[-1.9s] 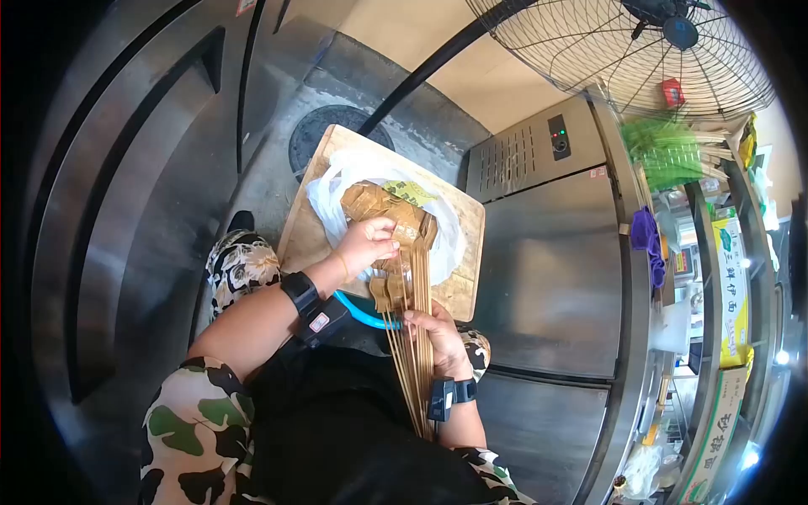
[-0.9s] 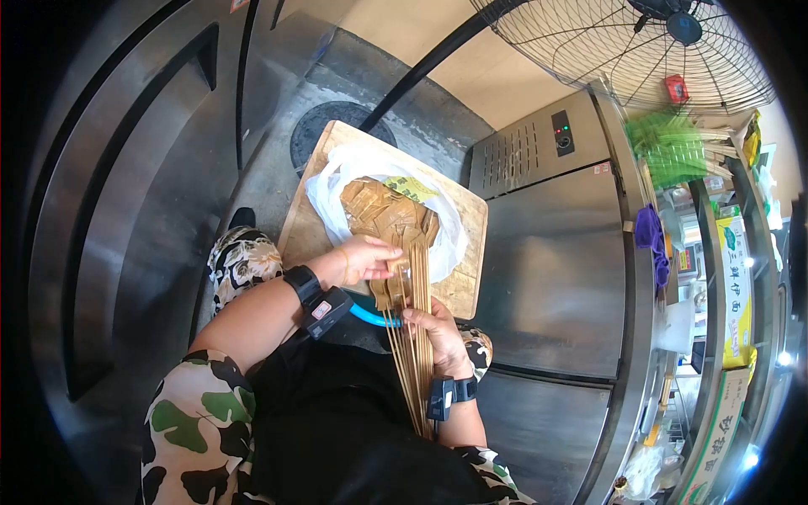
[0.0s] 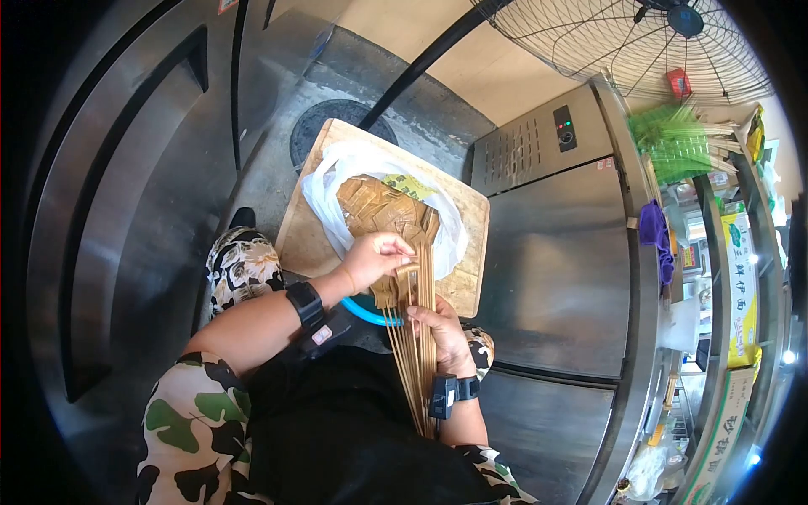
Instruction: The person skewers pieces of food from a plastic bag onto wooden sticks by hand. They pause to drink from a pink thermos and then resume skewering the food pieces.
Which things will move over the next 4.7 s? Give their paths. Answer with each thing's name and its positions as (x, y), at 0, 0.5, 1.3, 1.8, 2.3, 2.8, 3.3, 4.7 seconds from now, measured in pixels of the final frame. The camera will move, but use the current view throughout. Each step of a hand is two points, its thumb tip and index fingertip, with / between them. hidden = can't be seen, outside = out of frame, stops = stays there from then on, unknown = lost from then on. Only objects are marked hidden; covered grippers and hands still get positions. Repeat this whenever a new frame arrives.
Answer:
bundle of wooden skewers: (422, 336) (431, 345) (444, 340) (442, 335) (443, 333) (434, 329) (432, 322) (433, 316)
thin brown food slice: (407, 268) (413, 282) (406, 282) (438, 283) hidden hidden hidden hidden
thin brown food slice: hidden hidden hidden hidden hidden (393, 219) (418, 242) (423, 221)
left hand: (407, 258)/(411, 251) (418, 289)/(413, 270) (408, 279)/(400, 284) (399, 247)/(407, 237) (400, 245)/(404, 230) (396, 211)/(394, 211) (426, 237)/(422, 232) (426, 225)/(422, 223)
right hand: (410, 309)/(413, 298) (424, 319)/(424, 304) (446, 311)/(441, 296) (444, 303)/(442, 293) (447, 304)/(445, 286) (437, 298)/(436, 279) (437, 292)/(432, 275) (437, 285)/(433, 265)

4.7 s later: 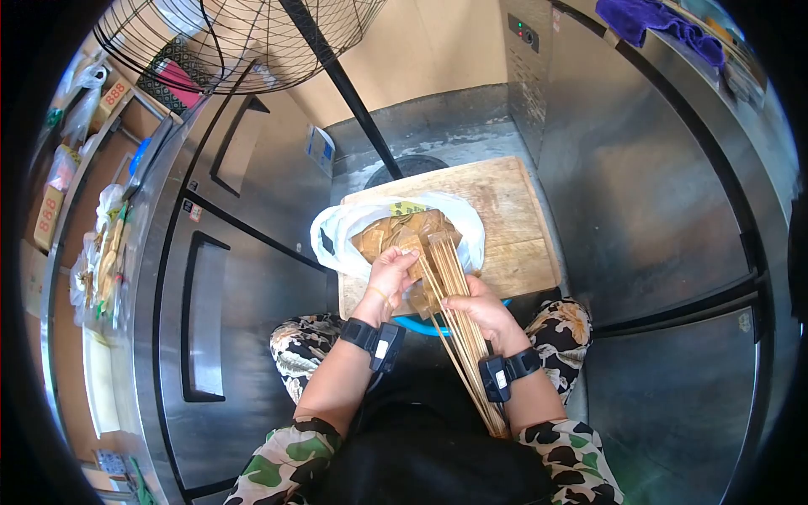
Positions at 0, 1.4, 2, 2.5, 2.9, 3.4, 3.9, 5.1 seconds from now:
thin brown food slice: (412, 249) (413, 253) (422, 267) (417, 258) (428, 269) (428, 276) (428, 269) hidden
left hand: (416, 251)/(413, 251) (407, 238)/(405, 233) (416, 254)/(423, 253) (412, 246)/(411, 238) (434, 274)/(429, 257) (423, 265)/(422, 268) (418, 258)/(421, 248) (412, 237)/(413, 232)
right hand: (444, 300)/(440, 282) (437, 301)/(434, 285) (436, 297)/(437, 281) (435, 296)/(437, 282) (439, 294)/(438, 278) (443, 289)/(443, 274) (445, 287)/(442, 270) (438, 285)/(437, 270)

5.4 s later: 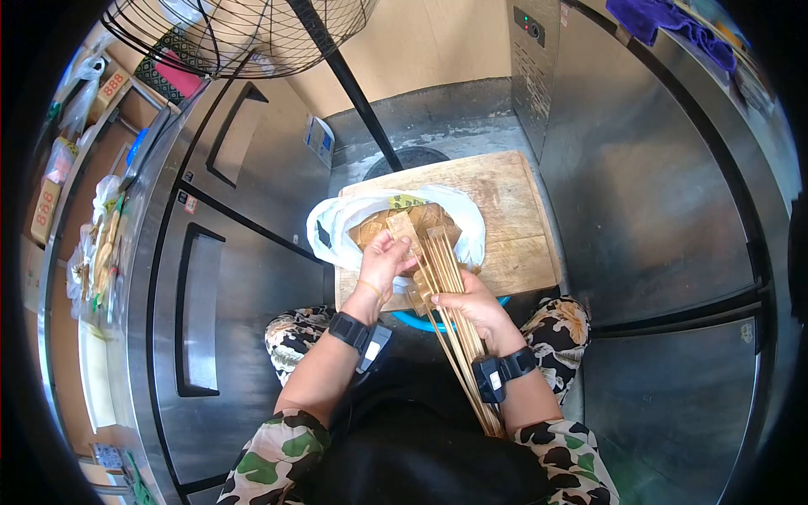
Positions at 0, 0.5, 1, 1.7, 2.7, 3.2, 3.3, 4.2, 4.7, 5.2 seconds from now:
bundle of wooden skewers: (460, 328) (460, 328) (459, 328) (459, 327) (459, 326) (460, 326) (459, 328) (456, 339) (455, 353) (450, 351)
thin brown food slice: (403, 231) (414, 248) (413, 261) (419, 266) hidden hidden hidden hidden hidden hidden
thin brown food slice: hidden hidden hidden hidden hidden (397, 245) (403, 241) (404, 264) (416, 283) (410, 281)
left hand: (408, 239)/(409, 233) (414, 253)/(413, 255) (407, 243)/(409, 242) (416, 252)/(415, 241) (408, 236)/(399, 224) (394, 235)/(394, 233) (395, 240)/(394, 238) (404, 256)/(404, 246) (410, 270)/(415, 269) (405, 269)/(406, 265)
right hand: (433, 298)/(434, 279) (433, 297)/(434, 278) (432, 298)/(433, 279) (433, 296)/(434, 278) (440, 295)/(437, 277) (435, 297)/(436, 281) (432, 297)/(432, 275) (428, 314)/(428, 292) (430, 320)/(430, 297) (426, 325)/(426, 307)

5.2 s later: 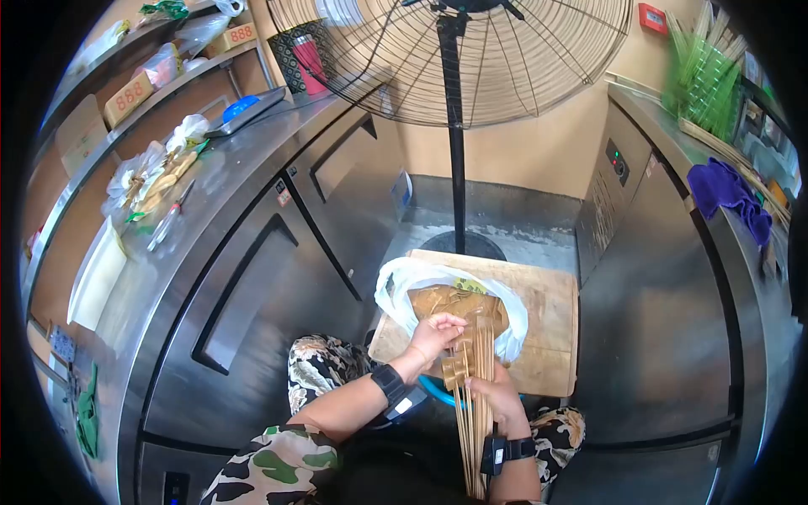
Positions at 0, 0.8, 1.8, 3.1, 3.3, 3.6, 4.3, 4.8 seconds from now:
thin brown food slice: (463, 338) (464, 361) (470, 359) hidden hidden hidden hidden hidden
left hand: (463, 327)/(465, 324) (466, 360)/(460, 355) (460, 334)/(457, 329) (455, 332)/(452, 328) (447, 331)/(445, 329) (452, 324)/(452, 321) (466, 325)/(466, 320) (462, 318)/(458, 308)

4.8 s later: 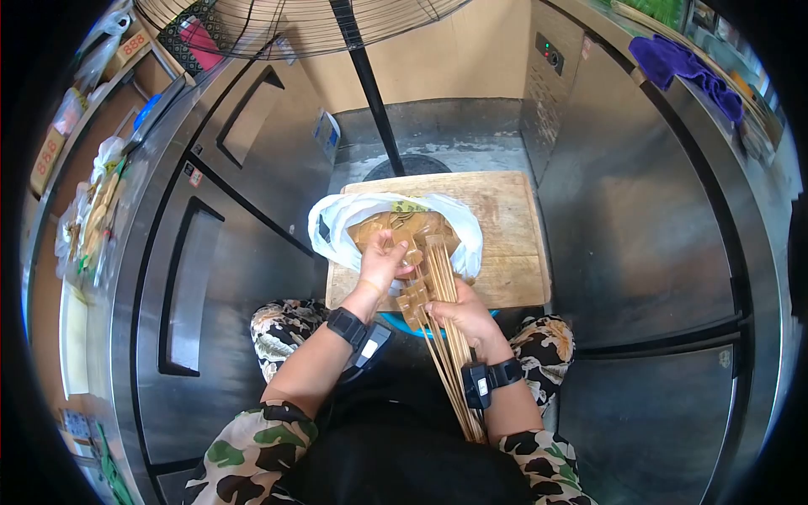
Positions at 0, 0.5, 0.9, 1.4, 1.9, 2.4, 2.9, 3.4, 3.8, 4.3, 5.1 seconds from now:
thin brown food slice: (410, 254) (415, 272) (411, 266) (424, 281) (417, 285) hidden hidden hidden hidden hidden hidden
thin brown food slice: hidden hidden hidden hidden hidden hidden (387, 246) (408, 242) (414, 259) (414, 272) (417, 270)
left hand: (404, 242)/(399, 233) (412, 260)/(419, 259) (407, 250)/(413, 242) (426, 284)/(429, 272) (410, 269)/(412, 268) (416, 261)/(402, 254) (384, 238)/(384, 238) (408, 241)/(407, 236) (416, 261)/(412, 257) (412, 255)/(412, 250) (414, 257)/(415, 250)

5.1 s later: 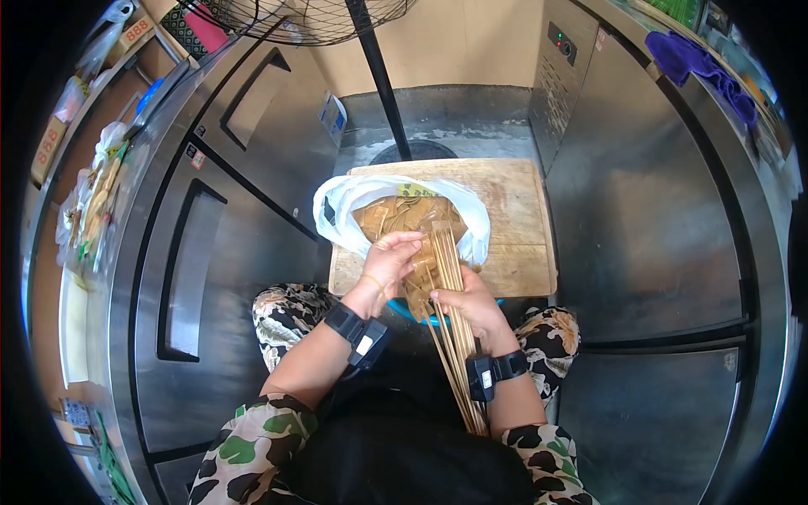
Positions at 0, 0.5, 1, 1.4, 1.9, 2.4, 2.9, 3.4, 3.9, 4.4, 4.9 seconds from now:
bundle of wooden skewers: (458, 328) (460, 330) (464, 327) (459, 334) (458, 340) (458, 342) (451, 340) stops
thin brown food slice: (423, 256) (432, 271) (433, 271) (427, 271) (415, 274) (418, 277) hidden hidden hidden hidden hidden
thin brown food slice: hidden hidden hidden hidden hidden hidden hidden (402, 252) (387, 245) (379, 261) (386, 277)
left hand: (420, 244)/(422, 236) (439, 280)/(430, 251) (432, 277)/(421, 253) (420, 274)/(411, 254) (409, 272)/(391, 254) (414, 284)/(410, 268) (400, 264)/(397, 247) (402, 258)/(395, 249) (383, 243)/(379, 231) (368, 253)/(371, 244) (380, 272)/(380, 265)
right hand: (432, 293)/(437, 272) (436, 292)/(441, 273) (455, 288)/(453, 277) (444, 293)/(444, 288) (445, 296)/(446, 290) (441, 303)/(443, 294) (439, 304)/(439, 295) (438, 303)/(441, 296) (436, 304)/(440, 298) (433, 308)/(435, 306) (432, 310)/(435, 305)

